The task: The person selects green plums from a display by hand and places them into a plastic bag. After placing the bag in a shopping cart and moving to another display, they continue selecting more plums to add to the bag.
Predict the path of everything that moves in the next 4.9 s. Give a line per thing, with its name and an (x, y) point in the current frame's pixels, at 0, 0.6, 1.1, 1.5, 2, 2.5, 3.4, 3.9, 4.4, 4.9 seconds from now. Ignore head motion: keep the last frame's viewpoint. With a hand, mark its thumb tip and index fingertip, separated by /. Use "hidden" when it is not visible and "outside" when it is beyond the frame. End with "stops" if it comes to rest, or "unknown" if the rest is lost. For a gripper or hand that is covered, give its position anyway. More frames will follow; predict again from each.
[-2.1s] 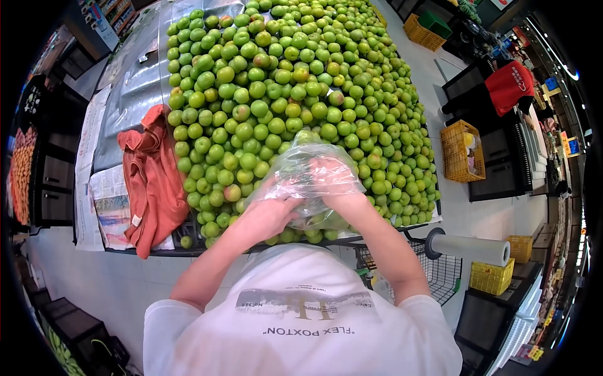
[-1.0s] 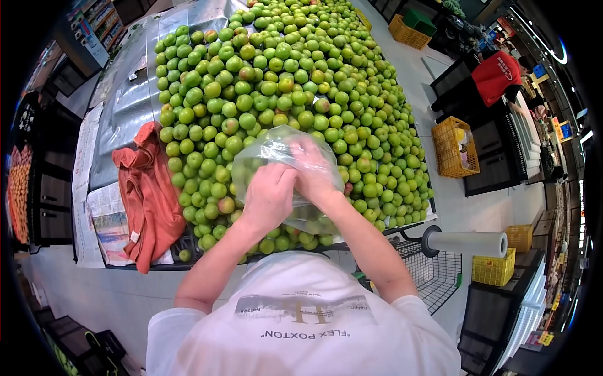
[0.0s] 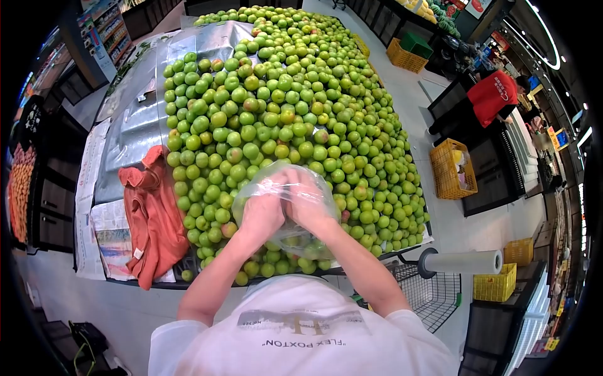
clear plastic bag: (287, 205) (296, 206) (296, 208) (296, 217) (297, 219) (298, 219) (304, 215) stops
green plum: hidden (283, 177) (259, 191) (215, 76) hidden hidden hidden hidden hidden hidden
left hand: (279, 199)/(285, 178) (280, 190)/(283, 174) (257, 189)/(268, 188) (222, 80)/(211, 73) (225, 67)/(215, 57) (234, 109)/(228, 94) (302, 216)/(312, 196) (299, 213)/(301, 194) (309, 208)/(312, 197) (309, 202)/(306, 184)
right hand: (284, 193)/(284, 172) (286, 188)/(288, 171) (313, 206)/(307, 203) (312, 210)/(303, 196) (314, 211)/(306, 200) (316, 211)/(304, 201) (311, 222)/(304, 199) (311, 218)/(304, 194) (313, 215)/(310, 197) (310, 208)/(306, 189)

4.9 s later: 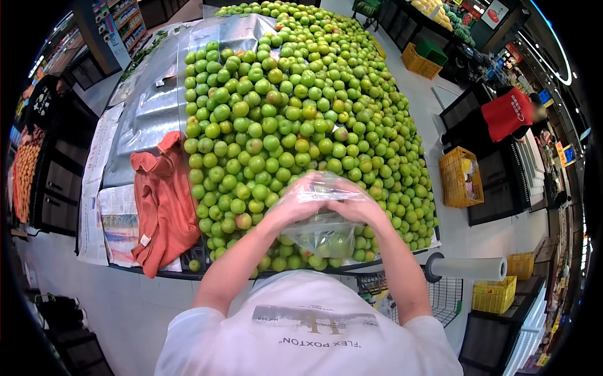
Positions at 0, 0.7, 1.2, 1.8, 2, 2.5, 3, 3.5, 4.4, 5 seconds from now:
left hand: (326, 198)/(324, 180) (324, 222)/(334, 201) (299, 136)/(292, 118) (300, 103)/(288, 82) (305, 108)/(292, 85) (320, 229)/(319, 223) (292, 229)/(302, 220) (290, 237)/(304, 227) (329, 135)/(332, 119) (303, 164)/(299, 147)
right hand: (328, 204)/(324, 184) (330, 212)/(330, 198) (327, 234)/(319, 220) (324, 229)/(315, 211) (319, 230)/(310, 208) (326, 224)/(326, 207) (332, 212)/(331, 205) (335, 223)/(335, 216) (350, 129)/(353, 117) (378, 203)/(382, 189)

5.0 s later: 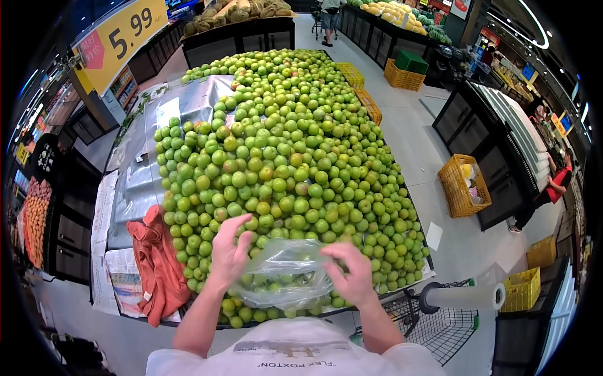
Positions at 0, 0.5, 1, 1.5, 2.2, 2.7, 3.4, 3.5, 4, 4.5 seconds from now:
clear plastic bag: (287, 274) (285, 273) (285, 273) (295, 271) (294, 277) (294, 277) (293, 285) (293, 285) (293, 285) (295, 275)
green plum: hidden hidden hidden hidden hidden hidden (285, 298) (273, 287) hidden hidden
left hand: (251, 233)/(247, 217) (253, 278)/(254, 277) (244, 265)/(242, 262) (291, 319)/(293, 303) (291, 310)/(289, 307) (295, 310)/(301, 291) (285, 307)/(289, 289) (270, 297)/(278, 280) (284, 231)/(280, 214) (297, 303)/(300, 297)
right hand: (323, 264)/(325, 250) (289, 285)/(278, 272) (308, 282)/(306, 268) (315, 291)/(313, 280) (316, 291)/(306, 277) (304, 280)/(299, 267) (355, 234)/(356, 218) (355, 233)/(356, 217) (348, 248)/(350, 234) (310, 291)/(308, 285)

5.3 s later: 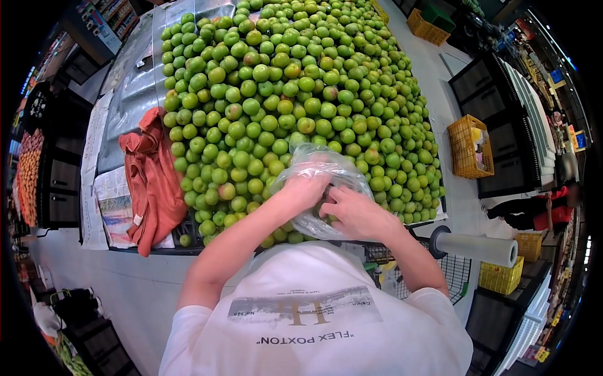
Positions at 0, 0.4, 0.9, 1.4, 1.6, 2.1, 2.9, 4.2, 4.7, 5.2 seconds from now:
clear plastic bag: (320, 188) (319, 188) (318, 188) (299, 180) (303, 183) (303, 183) (300, 181) (302, 183) (294, 188) (315, 184)
green plum: hidden hidden (327, 208) (325, 170) (339, 148) (338, 140) hidden hidden hidden hidden
brownish green plum: hidden hidden hidden hidden hidden hidden hidden (372, 159) (222, 190) (178, 235)
left hand: (321, 187)/(329, 173) (321, 184)/(332, 167) (319, 184)/(328, 169) (291, 189)/(297, 164) (280, 192)/(289, 168) (214, 147)/(200, 129) (306, 193)/(310, 185) (311, 204)/(316, 191) (232, 198)/(220, 176) (185, 237)/(172, 231)
right hand: (336, 222)/(325, 212) (333, 238)/(329, 231) (340, 239)/(337, 232) (322, 181)/(324, 161) (339, 153)/(342, 138) (335, 151)/(336, 131) (314, 216)/(312, 210) (383, 162)/(372, 145) (312, 222)/(312, 205) (323, 222)/(312, 206)

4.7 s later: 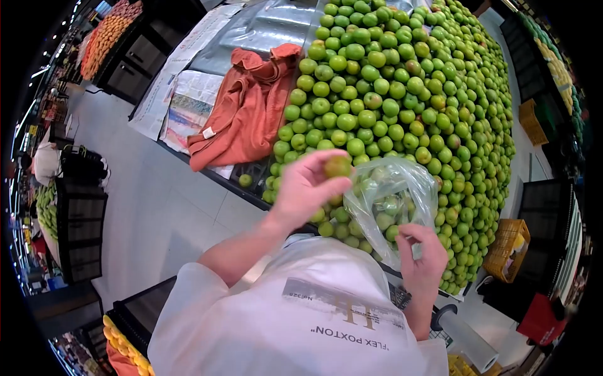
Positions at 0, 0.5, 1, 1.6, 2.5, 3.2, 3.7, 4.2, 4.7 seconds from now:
clear plastic bag: (391, 205) (399, 209) (394, 210) (398, 207) (402, 199) (377, 205) (371, 201) (376, 200) (414, 229)
brownish green plum: (337, 168) (240, 171) stops
green plum: hidden hidden hidden hidden (457, 193) (470, 175) hidden hidden hidden
left hand: (346, 182)/(345, 155) (248, 177)/(237, 164) (356, 227)/(359, 215) (380, 209)/(383, 202) (367, 209)/(385, 209) (392, 239)/(394, 237) (388, 232)/(393, 228) (386, 222)/(397, 209) (397, 234)/(414, 225)
right hand: (393, 245)/(406, 232) (389, 247)/(390, 228) (387, 236)/(395, 218) (415, 219)/(424, 206) (448, 196)/(460, 183) (464, 180)/(476, 171) (406, 282)/(419, 268) (421, 238)/(432, 219) (465, 277)/(480, 269)

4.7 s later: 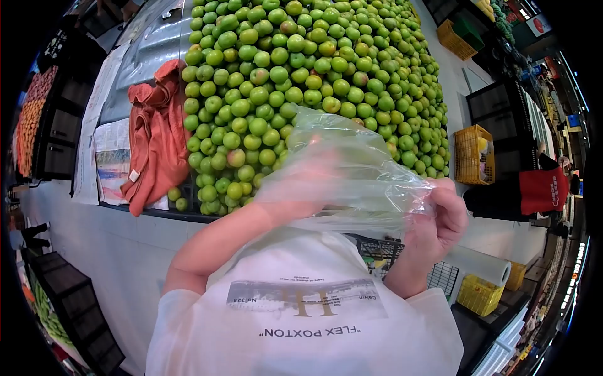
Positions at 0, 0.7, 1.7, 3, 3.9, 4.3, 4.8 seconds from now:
clear plastic bag: (344, 179) (333, 196) (383, 197) (328, 285) (410, 327) (400, 333) (400, 333)
wire shopping cart: (429, 274) (429, 274) (429, 274) (429, 274) (429, 274) (410, 337) (423, 348)
left hand: (331, 191)/(344, 175) (366, 217)/(373, 211) (305, 130)/(313, 114) (312, 288)/(324, 276) (310, 285)/(314, 279) (345, 289)/(362, 285) (346, 298)/(348, 294)
right hand: (412, 205)/(425, 190) (315, 214)/(308, 204) (455, 189)/(467, 171) (305, 299)/(331, 284) (389, 321)/(406, 318) (343, 349)/(349, 346) (346, 353)/(345, 356)

